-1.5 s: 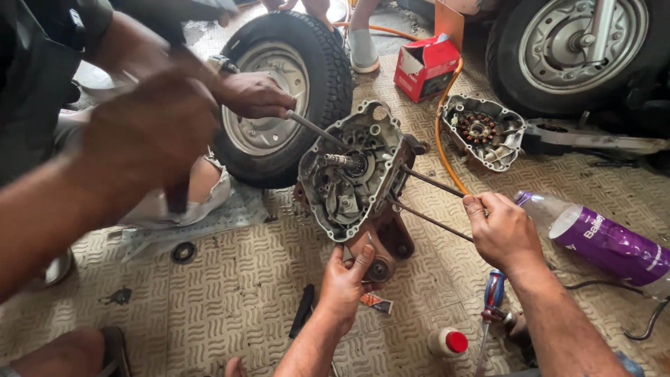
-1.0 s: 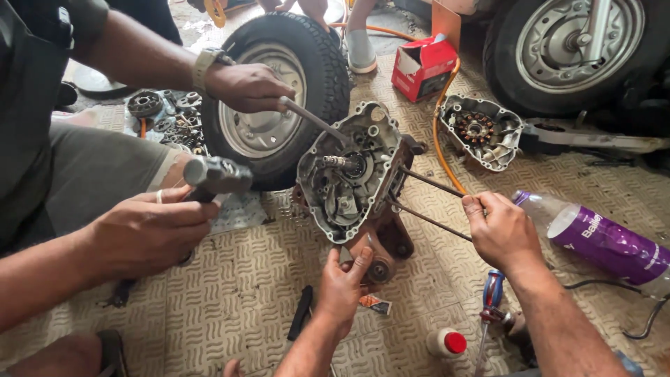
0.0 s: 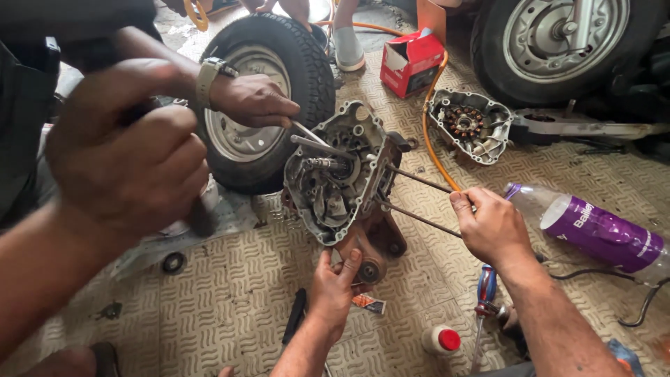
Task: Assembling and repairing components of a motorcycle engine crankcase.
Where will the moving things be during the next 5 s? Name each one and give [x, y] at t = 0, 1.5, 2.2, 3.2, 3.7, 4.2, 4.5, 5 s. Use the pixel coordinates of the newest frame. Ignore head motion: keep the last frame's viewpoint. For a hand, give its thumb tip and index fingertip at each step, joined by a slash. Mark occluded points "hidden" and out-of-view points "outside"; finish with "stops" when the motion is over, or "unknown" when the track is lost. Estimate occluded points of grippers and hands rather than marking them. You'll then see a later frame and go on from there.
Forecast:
metal engine crankcase with long studs: [343, 188] [394, 181] [388, 185] [373, 188] stops
left hand: [358, 250]/[351, 242] [366, 236]/[364, 249] [363, 239]/[359, 248] [361, 239]/[351, 244] stops
right hand: [455, 193]/[463, 201] [472, 202]/[473, 215] [470, 204]/[469, 216] [467, 205]/[465, 212] stops

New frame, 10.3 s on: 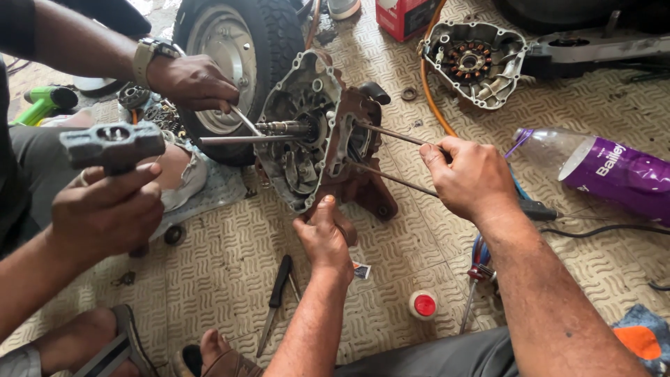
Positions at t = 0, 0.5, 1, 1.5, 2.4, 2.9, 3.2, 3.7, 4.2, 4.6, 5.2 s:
metal engine crankcase with long studs: [319, 136] [320, 136] [319, 136] [318, 137] [326, 140] [331, 134] [340, 133] [335, 134] [321, 144] [319, 145] [313, 143]
left hand: [328, 199]/[315, 204] [328, 199]/[316, 206] [327, 199]/[316, 205] [328, 198]/[316, 206] [325, 201]/[319, 207] [325, 195]/[319, 200] [324, 194]/[326, 199] [325, 198]/[317, 206] [318, 211]/[334, 211] [327, 208]/[346, 209] [318, 202]/[317, 207]
right hand: [423, 146]/[434, 155] [424, 147]/[435, 156] [425, 147]/[433, 153] [424, 148]/[438, 161] [427, 146]/[435, 157] [428, 147]/[433, 157] [433, 143]/[437, 153] [430, 147]/[433, 154] [382, 207]/[395, 149] [416, 170]/[401, 137] [399, 193]/[396, 166]

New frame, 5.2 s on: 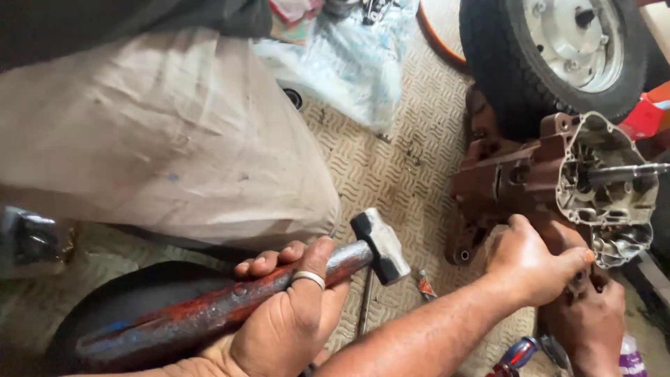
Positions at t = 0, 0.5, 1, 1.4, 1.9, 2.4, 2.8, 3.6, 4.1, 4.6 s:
metal engine crankcase with long studs: [574, 191] [573, 173] [589, 181] [582, 190] [598, 188] [586, 197] [585, 193] [532, 189] [577, 182] [561, 171]
left hand: [590, 260]/[522, 234] [583, 248]/[513, 222] [533, 188]/[482, 186] [551, 198]/[473, 176] [559, 208]/[486, 175] [557, 219]/[493, 166] [562, 217]/[492, 166] [558, 223]/[470, 219] [567, 224]/[566, 238] [529, 225]/[545, 241]
right hand: [554, 283]/[574, 265] [570, 266]/[620, 251] [579, 279]/[630, 265] [572, 298]/[631, 286] [592, 314]/[640, 278] [663, 187]/[669, 178] [662, 180]/[668, 164] [601, 178]/[603, 164] [659, 162]/[658, 146] [659, 121]/[669, 117]

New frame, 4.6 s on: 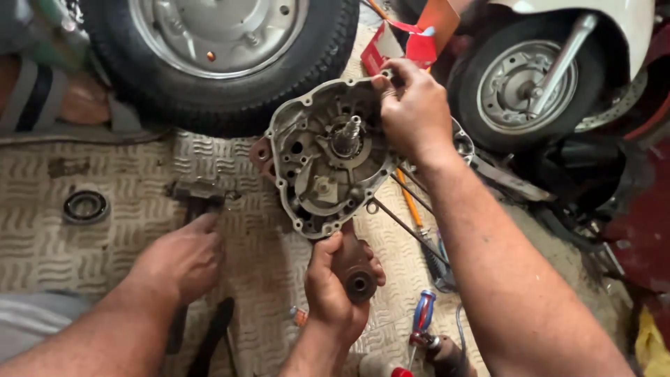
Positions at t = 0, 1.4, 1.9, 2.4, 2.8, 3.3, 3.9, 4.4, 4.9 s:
metal engine crankcase with long studs: [333, 165] [370, 180] [324, 181] [331, 198] [330, 196] [329, 200] [341, 206] [347, 204] [356, 205]
right hand: [378, 77]/[384, 68] [401, 227]/[408, 193] [429, 261]/[424, 266] [430, 278]/[422, 277] [435, 277]/[427, 276] [427, 277]/[420, 275] [433, 278]/[426, 279] [430, 273]/[424, 274] [472, 288]/[457, 280]

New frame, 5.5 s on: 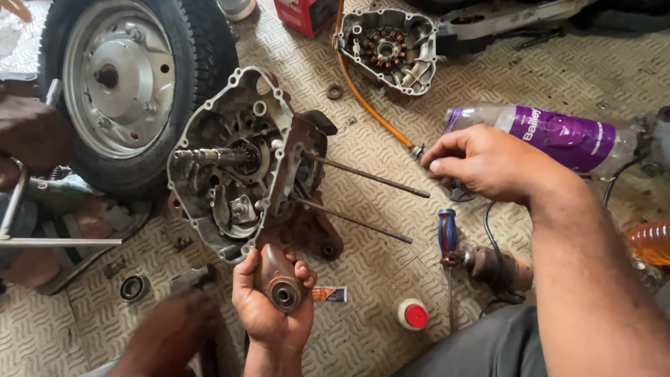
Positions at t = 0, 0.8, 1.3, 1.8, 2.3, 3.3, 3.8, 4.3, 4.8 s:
metal engine crankcase with long studs: [251, 173] [252, 163] [246, 167] [238, 164] [246, 163] [266, 158] [256, 161] [253, 160] [253, 169]
left hand: [249, 253]/[271, 249] [244, 254]/[272, 247] [243, 255]/[271, 245] [238, 254]/[265, 234] [325, 209]/[322, 195] [332, 203]/[332, 180] [334, 202]/[324, 178] [350, 222]/[345, 203] [254, 249]/[269, 235]
right hand: [429, 172]/[420, 171] [419, 196]/[422, 193] [421, 197]/[428, 204] [407, 201]/[424, 204] [404, 228]/[428, 220] [403, 239]/[418, 230] [377, 239]/[371, 196] [374, 227]/[378, 205] [316, 194]/[312, 211]

